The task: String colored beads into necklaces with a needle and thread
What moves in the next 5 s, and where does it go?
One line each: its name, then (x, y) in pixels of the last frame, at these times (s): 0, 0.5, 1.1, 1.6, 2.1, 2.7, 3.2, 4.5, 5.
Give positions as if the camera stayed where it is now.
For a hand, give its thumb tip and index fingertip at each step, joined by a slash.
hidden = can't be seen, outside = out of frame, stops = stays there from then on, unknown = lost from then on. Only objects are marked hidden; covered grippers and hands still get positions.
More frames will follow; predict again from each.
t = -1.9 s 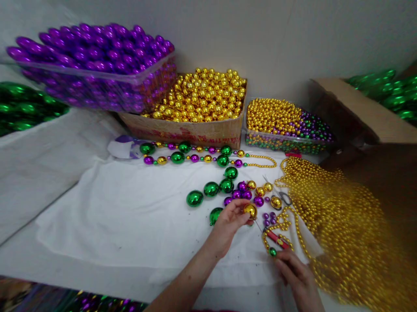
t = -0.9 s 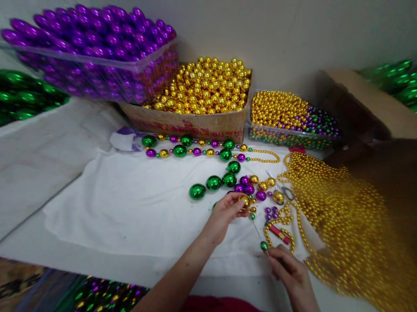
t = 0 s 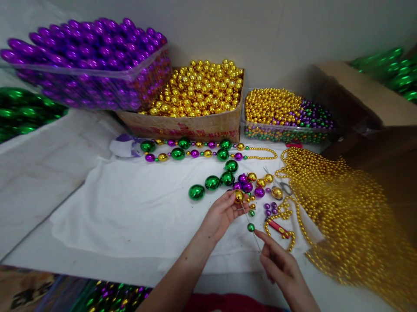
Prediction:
long thin needle: (251, 229) (252, 229) (251, 226) (258, 215) (262, 212) (261, 242) (256, 250) (252, 241) (254, 247)
large gold bead: (238, 197) (238, 196) (241, 194) (227, 187) (233, 193) (232, 219) (230, 218) (236, 223) (238, 235)
small green bead: (251, 227) (250, 226) (253, 232) (268, 237) (285, 242) (300, 283) hidden hidden hidden
left hand: (238, 196)/(241, 194) (239, 194)/(241, 194) (246, 199)/(243, 188) (224, 184)/(230, 185) (229, 189)/(235, 191) (226, 214)/(233, 218) (225, 215)/(230, 216) (234, 224)/(234, 216) (241, 239)/(239, 224)
right hand: (263, 253)/(256, 233) (262, 252)/(254, 235) (254, 232)/(247, 219) (266, 230)/(260, 229) (274, 232)/(269, 229) (285, 268)/(275, 261) (279, 275)/(264, 264) (266, 259)/(262, 253) (262, 264)/(257, 258)

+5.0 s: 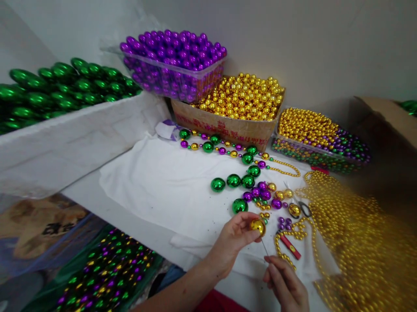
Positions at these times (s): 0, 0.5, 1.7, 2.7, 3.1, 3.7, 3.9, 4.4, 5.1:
long thin needle: (265, 249) (263, 249) (231, 243) (229, 239) (225, 236) (219, 217) (230, 220) (287, 230) (278, 227)
large gold bead: (257, 228) (253, 226) (218, 229) (221, 230) (224, 231) (247, 235) (259, 238) (291, 246) (291, 246)
small green bead: hidden hidden (244, 269) (241, 262) (232, 252) (266, 249) (270, 246) (281, 238) (281, 238)
small purple bead: hidden hidden hidden hidden hidden hidden hidden (283, 220) (259, 209)
strand of tiny gold beads: (293, 234) (293, 234) (293, 234) (282, 251) (282, 254) (300, 228) stops
left hand: (261, 232)/(259, 220) (259, 231)/(255, 219) (214, 220)/(221, 225) (216, 221)/(222, 225) (217, 221)/(223, 226) (231, 217)/(238, 211) (237, 218)/(246, 211) (283, 225)/(290, 228) (261, 210)/(262, 207)
right hand: (271, 266)/(265, 261) (268, 268)/(264, 260) (238, 257)/(233, 254) (233, 250)/(227, 252) (228, 245)/(221, 240) (258, 245)/(257, 228) (248, 237)/(242, 242) (305, 239)/(300, 242) (295, 250)/(286, 245)

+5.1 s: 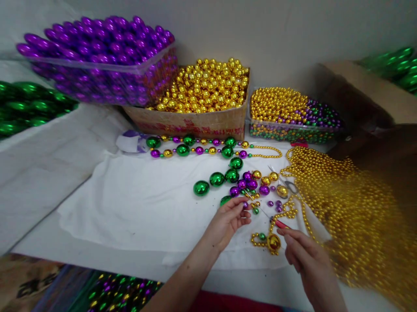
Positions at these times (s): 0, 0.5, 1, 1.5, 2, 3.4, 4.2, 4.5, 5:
long thin needle: (267, 217) (263, 223) (262, 229) (261, 228) (258, 227) (258, 204) (249, 217) (247, 218) (241, 235)
small purple bead: (245, 205) (237, 205) (237, 205) (235, 206) (242, 214) (274, 249) (257, 243) (261, 255) (273, 266)
large green bead: (226, 202) (226, 202) (226, 202) (226, 202) (226, 202) (226, 202) (230, 205) (211, 210) (208, 209)
left hand: (246, 206)/(248, 202) (236, 203)/(241, 200) (236, 205)/(237, 203) (234, 206)/(235, 202) (246, 217)/(244, 212) (222, 210)/(221, 198) (236, 210)/(233, 194) (207, 207)/(212, 202) (204, 205)/(209, 202)
right hand: (286, 237)/(278, 232) (289, 248)/(284, 244) (287, 251)/(282, 248) (287, 249)/(281, 246) (271, 238)/(268, 244) (277, 229)/(279, 231) (261, 227)/(261, 228) (266, 239)/(261, 236) (270, 257)/(264, 254)

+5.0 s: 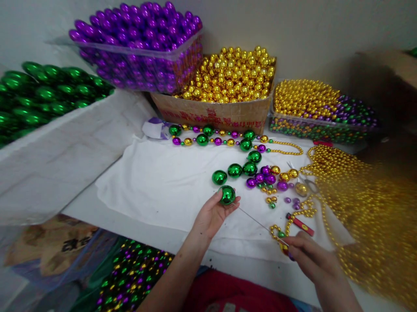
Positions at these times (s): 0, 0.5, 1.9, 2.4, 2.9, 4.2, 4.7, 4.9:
long thin needle: (259, 224) (260, 223) hidden hidden (258, 223) (253, 229) (246, 218) (246, 218)
large gold bead: (285, 246) (285, 246) hidden hidden (268, 237) hidden hidden hidden
small purple bead: (291, 256) (294, 259) hidden hidden (279, 237) hidden hidden hidden
large green bead: (227, 195) (226, 196) (229, 206) (227, 216) (231, 209) stops
left hand: (223, 191)/(228, 189) (224, 194)/(226, 190) (231, 206)/(235, 191) (239, 231)/(239, 199) (226, 202)/(235, 204) stops

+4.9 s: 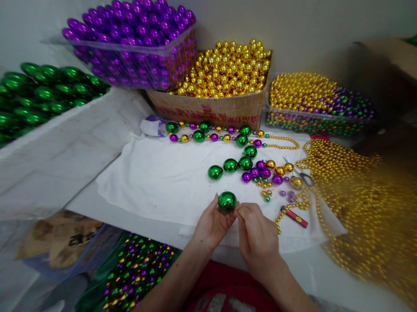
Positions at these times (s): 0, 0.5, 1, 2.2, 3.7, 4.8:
long thin needle: (235, 209) (236, 209) (237, 209) (216, 201) (275, 198) (259, 208)
large green bead: (227, 203) (226, 204) (227, 204) hidden (259, 220) (259, 220)
small gold bead: hidden hidden hidden hidden (262, 192) (237, 188)
left hand: (219, 195)/(230, 198) (220, 195)/(230, 199) (221, 196)/(229, 199) (215, 193)/(228, 186) (258, 194)/(263, 197) (236, 188)/(239, 184)
right hand: (242, 219)/(232, 215) (246, 220)/(236, 214) (247, 217)/(237, 214) (238, 209)/(235, 216) (293, 209)/(289, 205) (285, 232)/(278, 229)

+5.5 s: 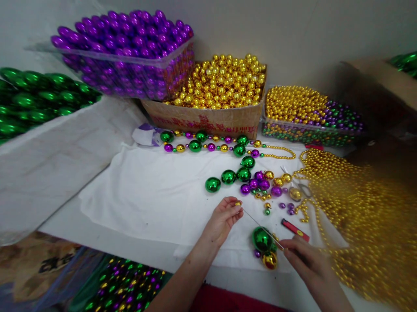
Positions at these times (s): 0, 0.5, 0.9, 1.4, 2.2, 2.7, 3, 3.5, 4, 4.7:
long thin needle: (259, 226) (267, 212) (263, 221) (261, 224) (258, 224) (257, 224) (256, 223) (251, 223) (253, 226) (227, 207)
small gold bead: (238, 204) (279, 226) (281, 238) (279, 239) (278, 240) (270, 235) (268, 234) (264, 236) (261, 236) hidden
medium purple bead: (245, 189) (246, 189) (232, 196) (229, 201) (229, 202) (234, 207) (233, 205) (231, 203) (235, 214) (244, 226)
left hand: (242, 208)/(238, 202) (254, 191)/(248, 183) (229, 193)/(234, 193) (226, 197)/(231, 195) (227, 197)/(232, 196) (232, 202)/(238, 200) (230, 201)/(238, 197) (228, 202)/(233, 196) (237, 220)/(238, 204) (224, 201)/(238, 197)
right hand: (282, 250)/(275, 247) (285, 234)/(282, 233) (288, 244)/(284, 244) (288, 246)/(282, 246) (288, 248)/(283, 249) (278, 243)/(273, 244) (275, 242)/(270, 243) (271, 244)/(266, 245) (267, 242)/(265, 245) (246, 221)/(242, 226)

